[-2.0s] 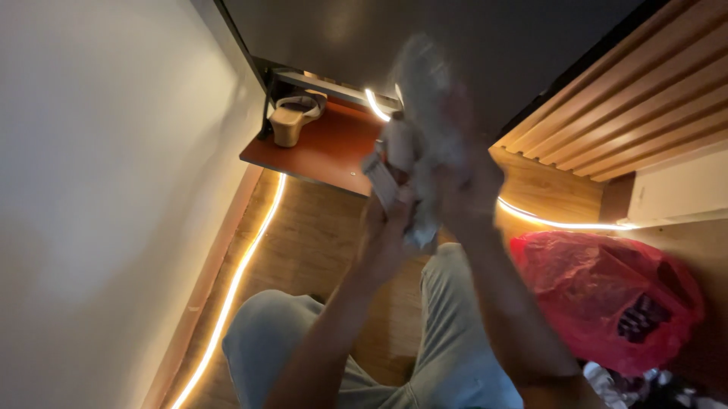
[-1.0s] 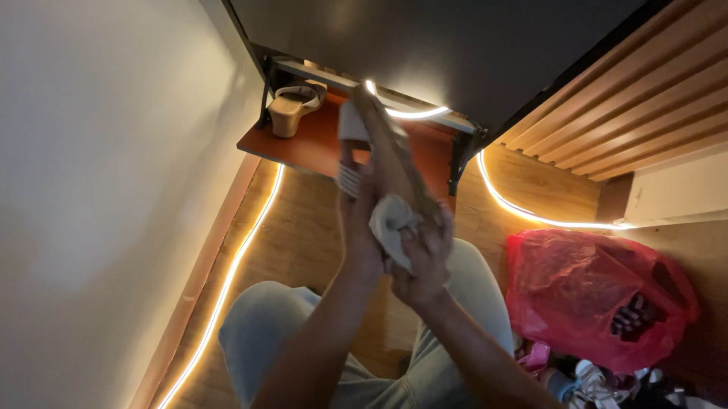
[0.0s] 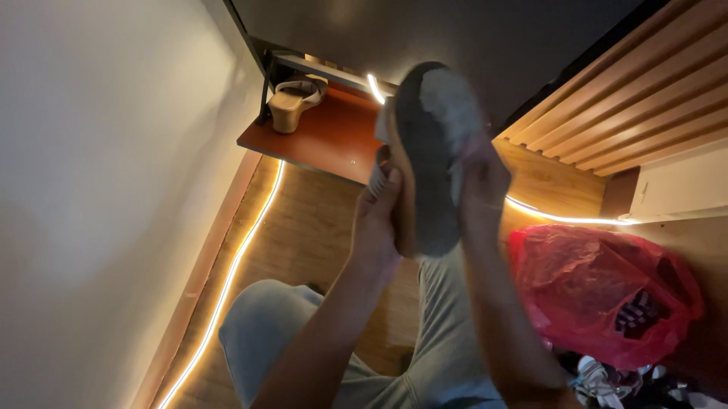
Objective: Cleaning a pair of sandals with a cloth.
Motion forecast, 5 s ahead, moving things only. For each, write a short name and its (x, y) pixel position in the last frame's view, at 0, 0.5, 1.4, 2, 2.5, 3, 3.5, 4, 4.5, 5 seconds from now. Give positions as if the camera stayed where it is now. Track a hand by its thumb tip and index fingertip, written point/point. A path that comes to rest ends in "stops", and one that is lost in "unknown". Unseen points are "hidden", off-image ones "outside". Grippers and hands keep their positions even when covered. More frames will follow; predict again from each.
wedge sandal with white straps: (421, 161) (459, 173) (464, 170) (492, 193) (402, 143) (446, 172) (422, 149) (412, 147) (437, 179) (432, 165)
light grey cloth: (453, 114) (518, 146) (498, 115) (525, 138) (445, 238) (474, 151) (440, 175) (422, 131) (463, 81) (467, 72)
left hand: (390, 173)/(402, 154) (422, 188)/(435, 181) (445, 208)/(443, 188) (461, 233)/(466, 215) (373, 172)/(377, 151) (424, 191)/(431, 182) (401, 167)/(407, 157) (388, 162)/(397, 151) (415, 187)/(421, 185) (403, 176)/(413, 164)
right hand: (474, 149)/(468, 152) (502, 165)/(511, 144) (502, 159)/(509, 128) (552, 91)/(522, 91) (446, 197)/(437, 174) (505, 158)/(504, 121) (496, 174)/(493, 147) (415, 185)/(435, 139) (471, 97)/(476, 92) (471, 87)/(481, 85)

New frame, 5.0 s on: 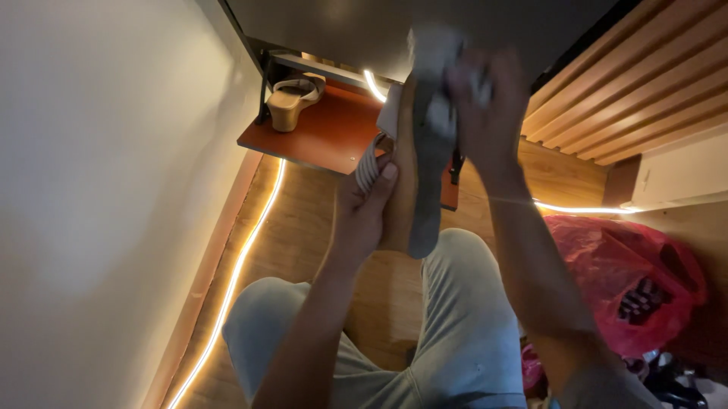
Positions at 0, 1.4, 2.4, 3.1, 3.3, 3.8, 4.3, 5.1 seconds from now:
wedge sandal with white straps: (416, 159) (411, 169) (315, 200) (393, 232) (387, 206) (403, 241) (411, 284) (358, 202)
light grey cloth: (444, 66) (445, 86) (318, 241) (420, 137) (346, 252) (394, 211) (448, 174) (465, 259)
left hand: (388, 172)/(398, 160) (390, 171)/(399, 160) (295, 223)/(307, 218) (368, 228)/(378, 228) (361, 205)/(370, 188) (377, 229)/(391, 216) (385, 273)/(397, 276) (351, 221)/(354, 204)
right hand: (448, 80)/(458, 78) (460, 82)/(461, 73) (351, 242)/(358, 242) (419, 162)/(430, 154) (370, 277)/(372, 255) (410, 251)/(411, 235) (446, 191)/(464, 190) (471, 257)/(483, 254)

